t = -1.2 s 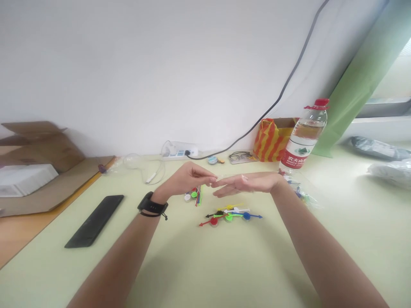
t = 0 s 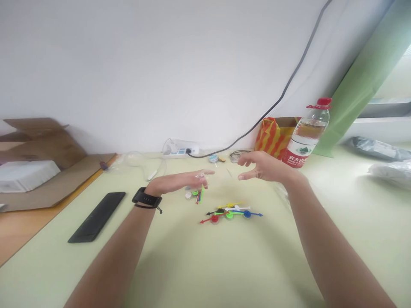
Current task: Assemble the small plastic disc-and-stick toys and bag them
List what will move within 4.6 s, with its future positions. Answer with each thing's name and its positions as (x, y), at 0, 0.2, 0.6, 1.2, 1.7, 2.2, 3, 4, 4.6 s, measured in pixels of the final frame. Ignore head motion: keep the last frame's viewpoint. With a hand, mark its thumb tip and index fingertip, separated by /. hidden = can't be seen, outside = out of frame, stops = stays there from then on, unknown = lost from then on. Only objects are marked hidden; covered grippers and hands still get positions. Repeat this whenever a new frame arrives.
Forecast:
small clear plastic bag: hidden hidden hidden (214, 178) (215, 177) (216, 178) (217, 178) (208, 205) (212, 188)
yellow disc-and-arrow toy: (230, 205) (230, 205) (230, 205) (230, 205) (232, 176) (229, 163) (209, 184) (198, 203) (197, 194)
right hand: (236, 175)/(241, 169) (238, 171)/(243, 176) (249, 166)/(246, 164) (244, 202)/(242, 201) (244, 180)/(244, 180) (239, 159)/(240, 158) (230, 165)/(229, 169) (230, 198)/(222, 193) (221, 186)/(221, 188)

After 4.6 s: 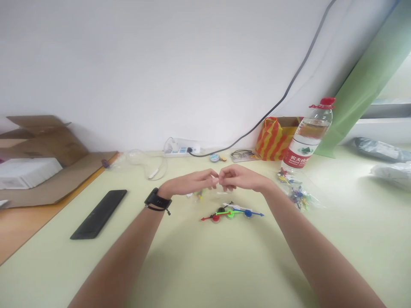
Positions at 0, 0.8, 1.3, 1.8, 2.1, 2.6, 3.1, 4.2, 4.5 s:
small clear plastic bag: (213, 187) (215, 183) (214, 186) (215, 185) (216, 181) (216, 184) (216, 184) (218, 181) (216, 179)
yellow disc-and-arrow toy: (199, 193) (197, 192) (195, 194) (199, 192) (202, 191) (208, 194) (209, 193) (214, 190) (211, 188)
white disc-and-arrow toy: (236, 207) (236, 207) (236, 204) (238, 187) (241, 159) (235, 173) (233, 172) (227, 172) (217, 175)
left hand: (217, 180)/(221, 182) (208, 187)/(217, 181) (209, 192)/(217, 181) (208, 191)/(216, 179) (209, 185)/(220, 175) (213, 185)/(227, 176) (214, 184)/(227, 176) (216, 178)/(228, 172) (213, 163)/(229, 179)
right hand: (222, 185)/(223, 188) (242, 196)/(245, 196) (246, 209)/(245, 206) (246, 186)/(248, 187) (249, 161)/(250, 163) (237, 172)/(236, 174) (238, 166)/(239, 165) (233, 166)/(233, 171) (235, 161)/(229, 167)

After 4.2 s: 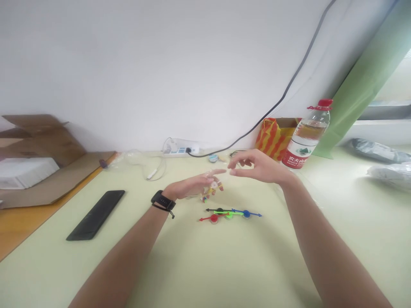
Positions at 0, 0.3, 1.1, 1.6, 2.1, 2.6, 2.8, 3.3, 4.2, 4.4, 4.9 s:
small clear plastic bag: (216, 181) (214, 179) (211, 169) (212, 174) (217, 182) (220, 184) stops
yellow disc-and-arrow toy: (213, 190) (210, 188) (205, 178) hidden hidden hidden hidden hidden hidden hidden hidden
white disc-and-arrow toy: (225, 172) (216, 175) hidden hidden hidden hidden hidden hidden hidden hidden hidden
red disc-and-arrow toy: (214, 218) (214, 218) (214, 214) (226, 186) (234, 157) (228, 168) (227, 172) (227, 175) (223, 179) (224, 178) (222, 185)
left hand: (215, 179)/(227, 173) (211, 163)/(228, 179) (211, 171)/(208, 169) (219, 183)/(216, 174) (225, 191)/(224, 180) (225, 194)/(225, 181) (225, 194)/(225, 184) (225, 193)/(224, 186) stops
right hand: (232, 166)/(232, 171) (234, 161)/(228, 167) (230, 210)/(229, 211) (238, 178)/(233, 180) (247, 153)/(242, 152) (236, 162)/(233, 164) (233, 165)/(229, 166) (236, 166)/(235, 172) (234, 170)/(229, 172) (233, 170)/(228, 172) (234, 171)/(225, 175)

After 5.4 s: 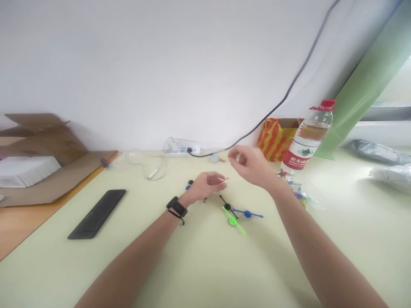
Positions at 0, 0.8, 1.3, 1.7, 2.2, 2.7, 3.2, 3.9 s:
red disc-and-arrow toy: (219, 181) (210, 178) (219, 183) (220, 182) stops
black disc-and-arrow toy: (227, 206) (234, 197) (238, 151) (235, 150) (234, 151) (231, 167) (224, 170) (222, 169)
left hand: (227, 187)/(227, 181) (221, 185)/(218, 178) (227, 192)/(226, 182) stops
right hand: (233, 164)/(229, 165) (230, 192)/(224, 193) (243, 141)/(245, 142) (240, 146)/(239, 149) (240, 148)/(238, 152) (235, 159)/(234, 159) (227, 160)/(229, 161) (237, 164)/(228, 163)

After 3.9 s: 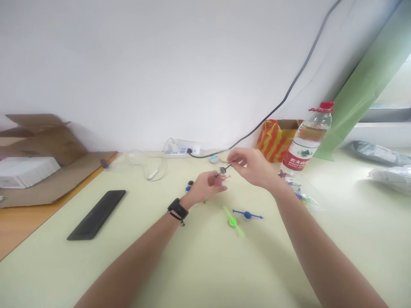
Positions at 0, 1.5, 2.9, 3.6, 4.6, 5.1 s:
black disc-and-arrow toy: (223, 170) (225, 179) (225, 182) (224, 180) (226, 181) (223, 177)
right hand: (237, 165)/(229, 164) (236, 181)/(232, 182) (237, 189)/(231, 185) (236, 189)/(229, 185) (236, 179)/(232, 183) (234, 176)/(231, 180)

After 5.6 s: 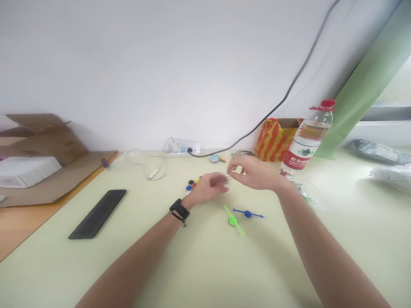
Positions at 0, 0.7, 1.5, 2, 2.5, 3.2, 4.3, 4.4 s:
green disc-and-arrow toy: (232, 221) (232, 221) (232, 221) (233, 221) (225, 194) (226, 170) (217, 185) (217, 185)
right hand: (233, 173)/(231, 177) (234, 162)/(235, 157) (239, 163)/(238, 164) (227, 208)/(229, 209) (234, 183)/(236, 184) (238, 164)/(233, 164) (238, 181)/(242, 183) (244, 200)/(247, 197)

